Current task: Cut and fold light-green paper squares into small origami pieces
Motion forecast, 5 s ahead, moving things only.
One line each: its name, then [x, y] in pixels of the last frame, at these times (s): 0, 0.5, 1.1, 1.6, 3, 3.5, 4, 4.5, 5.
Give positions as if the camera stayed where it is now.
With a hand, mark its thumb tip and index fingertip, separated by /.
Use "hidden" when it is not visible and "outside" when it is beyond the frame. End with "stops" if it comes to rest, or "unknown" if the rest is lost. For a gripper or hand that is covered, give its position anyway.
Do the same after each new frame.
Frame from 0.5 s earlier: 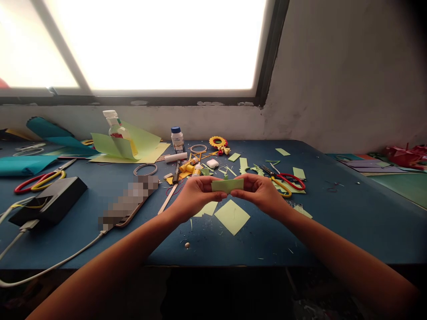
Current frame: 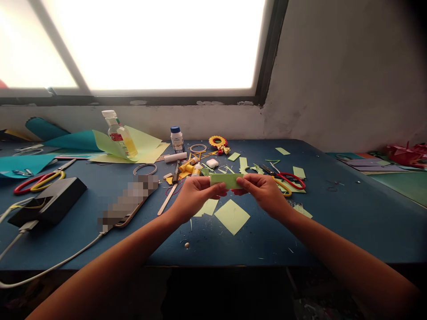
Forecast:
small light-green folded paper: [226, 181] [227, 182] [227, 184] [222, 216] [229, 202] [226, 197] [229, 194] [227, 179] [231, 185]
left hand: [227, 185]/[228, 182] [225, 182]/[225, 183] [227, 185]/[225, 189] [230, 205]/[230, 206] [229, 199]/[229, 199] [218, 190]/[219, 186] [224, 195]/[228, 194] [217, 178]/[217, 174] [224, 181]/[222, 181]
right hand: [237, 181]/[233, 186] [236, 182]/[230, 184] [236, 183]/[231, 187] [229, 204]/[232, 212] [232, 200]/[229, 202] [234, 198]/[231, 203] [235, 196]/[230, 198] [238, 185]/[234, 176] [247, 176]/[243, 181]

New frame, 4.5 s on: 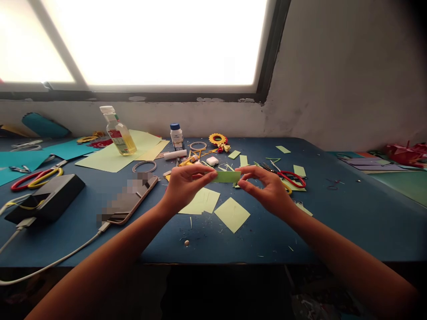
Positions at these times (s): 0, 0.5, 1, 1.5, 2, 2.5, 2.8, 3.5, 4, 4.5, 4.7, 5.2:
small light-green folded paper: [227, 177] [231, 182] [236, 186] [233, 195] [232, 183] [230, 182] [232, 178] [230, 188] [237, 178] [238, 175] [233, 190] [228, 181]
scissors with red and yellow handles: [284, 179] [284, 179] [284, 179] [284, 179] [284, 179] [284, 179] [284, 179] [284, 179] [284, 179] [284, 179] [284, 179] [275, 178]
left hand: [217, 176]/[217, 172] [224, 178]/[223, 179] [233, 195]/[230, 197] [230, 187]/[227, 184] [230, 187]/[228, 185] [227, 184]/[226, 181] [231, 190]/[229, 180] [229, 197]/[228, 183] [222, 183]/[221, 176] [213, 175]/[214, 174] [217, 175]/[217, 179] [226, 185]/[224, 177]
right hand: [238, 182]/[235, 174] [247, 174]/[244, 179] [241, 182]/[241, 186] [233, 195]/[235, 198] [238, 185]/[238, 185] [239, 181]/[233, 180] [242, 177]/[236, 176] [231, 195]/[230, 188] [237, 186]/[239, 177] [240, 184]/[242, 174] [238, 189]/[238, 189] [274, 180]/[281, 177]

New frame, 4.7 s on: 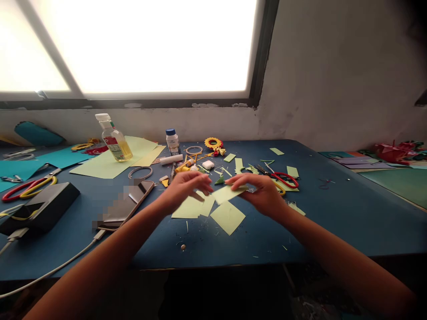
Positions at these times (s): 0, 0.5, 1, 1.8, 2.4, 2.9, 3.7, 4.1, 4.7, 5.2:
small light-green folded paper: [227, 193] [222, 184] [220, 175] [212, 167] [210, 172] [214, 174] [211, 174] stops
scissors with red and yellow handles: [279, 180] [270, 179] [275, 168] [243, 178] [240, 191] [239, 191] stops
left hand: [211, 179]/[212, 182] [220, 188]/[218, 180] [220, 188]/[221, 180] [225, 171]/[211, 163] [218, 173]/[208, 162] [220, 175]/[218, 173] [217, 175]/[217, 168] stops
right hand: [232, 192]/[231, 191] [269, 181]/[275, 178] [273, 172]/[280, 162] [240, 182]/[231, 187] [231, 197]/[228, 202] [231, 198]/[229, 201] [238, 200]/[232, 206] stops

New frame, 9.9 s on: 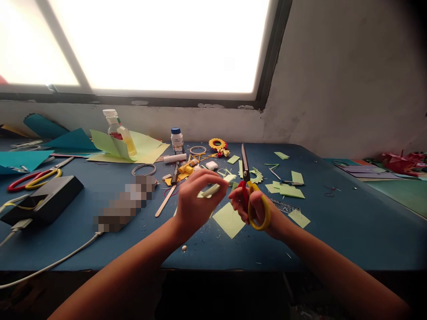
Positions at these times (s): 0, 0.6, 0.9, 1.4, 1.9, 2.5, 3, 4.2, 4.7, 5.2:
small light-green folded paper: [215, 187] [232, 201] [233, 199] [222, 184] [223, 180] [224, 181] stops
scissors with red and yellow handles: [248, 188] [257, 185] [258, 183] [248, 193] [245, 197] [243, 200] stops
left hand: [228, 187]/[227, 186] [237, 198]/[233, 198] [243, 207]/[247, 199] [227, 186]/[227, 172] [226, 185]/[223, 166] [226, 188]/[226, 170] [227, 188]/[227, 171] stops
right hand: [254, 191]/[232, 202] [241, 197]/[244, 199] [243, 196]/[245, 199] [246, 200]/[237, 207] [246, 201]/[229, 207] [242, 209]/[233, 214] [241, 208]/[234, 215] [242, 206]/[234, 217] [240, 204]/[235, 217] [234, 203]/[237, 216]

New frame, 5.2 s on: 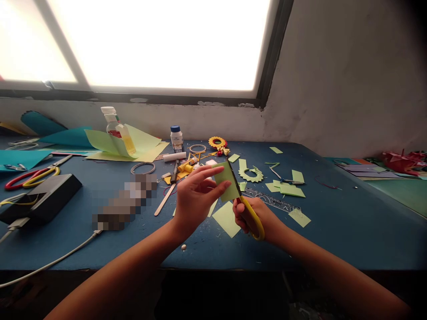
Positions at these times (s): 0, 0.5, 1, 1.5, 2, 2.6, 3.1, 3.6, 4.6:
small light-green folded paper: [227, 181] [227, 180] [228, 181] [227, 182] [227, 184] [223, 206] [224, 210] [229, 229] [228, 229]
scissors with red and yellow handles: [242, 196] [248, 191] [244, 200] [245, 209] stops
left hand: [230, 185]/[226, 167] [228, 181]/[225, 167] [232, 185]/[227, 168] [229, 183]/[227, 176] [232, 183]/[224, 175] [228, 201]/[225, 204] [223, 203]/[218, 192] [224, 227]/[225, 215] [219, 224]/[222, 221]
right hand: [234, 202]/[237, 216] [241, 200]/[250, 199] [239, 206]/[241, 198] [233, 192]/[229, 193] [232, 193]/[231, 196] [225, 205]/[225, 196] [229, 205]/[221, 198] [228, 227]/[222, 219] [228, 220]/[225, 222]

